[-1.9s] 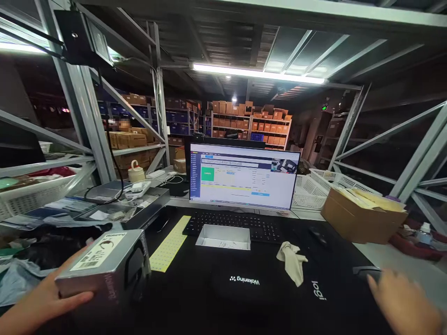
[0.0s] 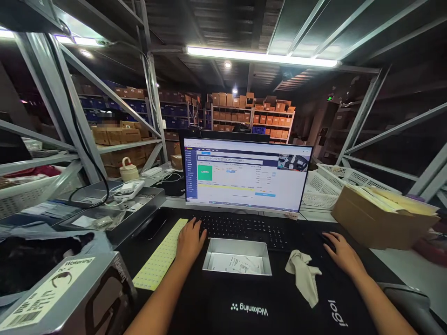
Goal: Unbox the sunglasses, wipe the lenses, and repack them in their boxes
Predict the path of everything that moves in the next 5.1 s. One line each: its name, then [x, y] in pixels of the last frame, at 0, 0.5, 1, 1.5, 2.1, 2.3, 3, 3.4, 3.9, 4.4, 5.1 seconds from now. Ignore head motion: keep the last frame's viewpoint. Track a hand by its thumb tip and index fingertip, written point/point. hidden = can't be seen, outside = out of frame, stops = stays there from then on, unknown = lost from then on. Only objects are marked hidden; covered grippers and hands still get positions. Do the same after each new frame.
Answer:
left hand: [203, 228]/[202, 221] [206, 228]/[202, 224] [207, 228]/[204, 227] [207, 229]/[203, 226] [209, 233]/[207, 227] [202, 229]/[200, 227] [189, 231]/[185, 230] [186, 232]/[192, 229] [190, 230]/[192, 227] [195, 229]/[194, 227] [197, 230]/[202, 225]
right hand: [326, 242]/[322, 234] [325, 242]/[322, 234] [325, 241]/[323, 233] [325, 241]/[324, 232] [226, 229]/[221, 228] [218, 230]/[218, 227] [220, 230]/[220, 226] [219, 232]/[220, 226] [221, 230]/[221, 224] [226, 223]/[228, 220] [223, 225]/[225, 221]

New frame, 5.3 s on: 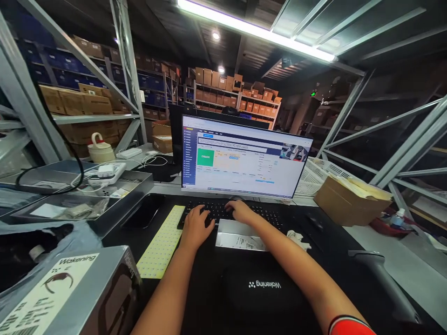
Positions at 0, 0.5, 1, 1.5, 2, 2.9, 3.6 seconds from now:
left hand: [211, 218]/[210, 212] [211, 221]/[207, 205] [206, 215]/[207, 214] [204, 213]/[204, 215] [198, 211]/[199, 215] stops
right hand: [224, 212]/[225, 208] [226, 211]/[227, 207] [278, 204]/[279, 202] [312, 224]/[313, 215] [312, 223]/[309, 215] [312, 222]/[311, 214] [313, 223]/[313, 214]

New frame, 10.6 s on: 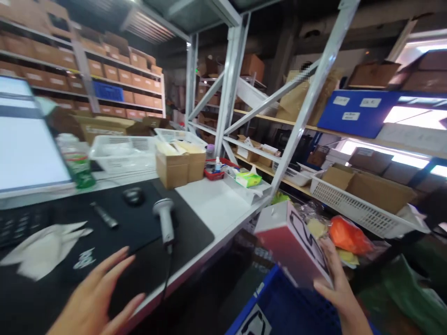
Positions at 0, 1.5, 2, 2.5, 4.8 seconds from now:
silver slide-out sunglasses box: [293, 244] hidden hidden hidden outside

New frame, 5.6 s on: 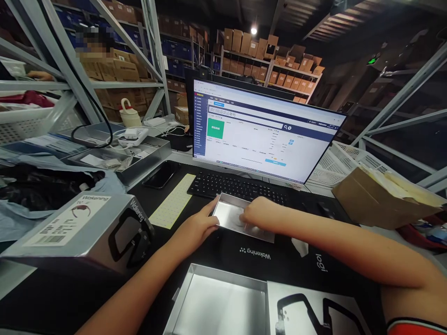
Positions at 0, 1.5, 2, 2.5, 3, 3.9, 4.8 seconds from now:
silver slide-out sunglasses box: [269, 304] [269, 304] [269, 304] [278, 323] [275, 323] [284, 334] [278, 326]
black Wakening glasses case: [254, 254] [254, 254] [254, 254] [254, 254] [244, 253] [206, 319] outside
white paper packet: hidden [242, 225] [249, 244] [225, 331] outside hidden hidden
left hand: [216, 225]/[216, 233] [215, 230]/[216, 235] [206, 224]/[209, 207] outside/[193, 260] outside/[192, 265] outside/[196, 268] outside/[201, 272]
right hand: [250, 220]/[250, 223] [244, 227]/[243, 230] [247, 248]/[250, 241] [230, 329]/[207, 332] [249, 284]/[229, 235] outside/[193, 247] outside

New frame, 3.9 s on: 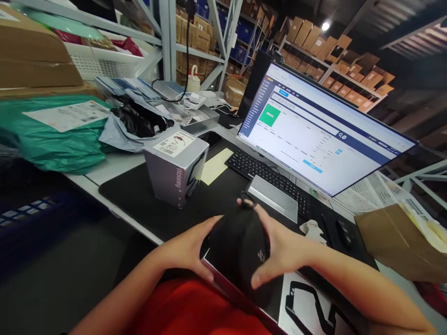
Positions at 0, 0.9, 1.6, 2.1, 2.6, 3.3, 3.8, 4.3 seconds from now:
silver slide-out sunglasses box: [283, 298] [278, 291] [274, 299] [274, 303] [273, 294] [260, 261] [272, 271] [265, 267]
black Wakening glasses case: [241, 249] [242, 272] [238, 272] [241, 275] [234, 266] [228, 241] hidden hidden
left hand: [213, 287]/[229, 219] [211, 297]/[232, 222] [211, 289]/[229, 222] [207, 286]/[225, 221] [211, 277]/[220, 219] [207, 249]/[218, 202] [226, 273]/[238, 222] [239, 271]/[238, 212]
right hand: [253, 294]/[242, 198] [232, 314]/[218, 272] [229, 282]/[217, 252] [232, 265]/[223, 245] [369, 286]/[356, 259] [352, 322]/[338, 275] [304, 287]/[307, 241] [295, 315]/[314, 259]

